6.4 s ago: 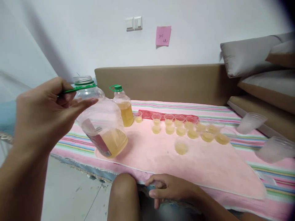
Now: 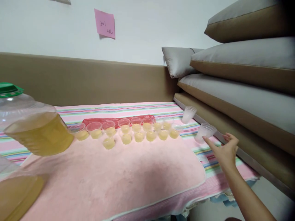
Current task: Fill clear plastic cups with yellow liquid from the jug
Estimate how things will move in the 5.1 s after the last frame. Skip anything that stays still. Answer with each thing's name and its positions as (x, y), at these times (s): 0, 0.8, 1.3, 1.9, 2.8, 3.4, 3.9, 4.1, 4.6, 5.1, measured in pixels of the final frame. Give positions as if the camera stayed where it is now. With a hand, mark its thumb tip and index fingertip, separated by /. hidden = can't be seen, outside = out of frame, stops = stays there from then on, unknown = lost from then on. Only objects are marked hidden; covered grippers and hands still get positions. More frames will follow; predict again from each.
stack of clear plastic cups: (205, 133) (206, 134) (191, 141) (143, 167) (138, 172) (151, 157) (193, 134) (198, 133) (200, 132) (201, 131)
empty clear plastic cup: hidden hidden hidden hidden hidden (118, 160) (118, 166) (121, 167) (124, 164) (125, 164)
right hand: (203, 137)/(224, 134) (199, 134)/(218, 134) (185, 149)/(206, 132) (148, 173)/(154, 158) (150, 174)/(149, 167) (156, 162)/(162, 152) (186, 140)/(207, 131) (192, 137)/(214, 131) (194, 134)/(214, 129) (194, 131)/(213, 130)

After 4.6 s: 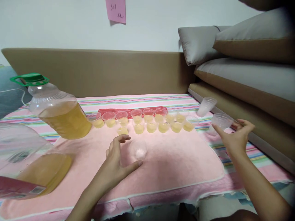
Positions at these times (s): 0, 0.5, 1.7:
left hand: (139, 159)/(128, 140) (120, 141)/(123, 150) (131, 146)/(122, 159)
right hand: (211, 126)/(237, 121) (211, 124)/(235, 123) (156, 152)/(151, 152)

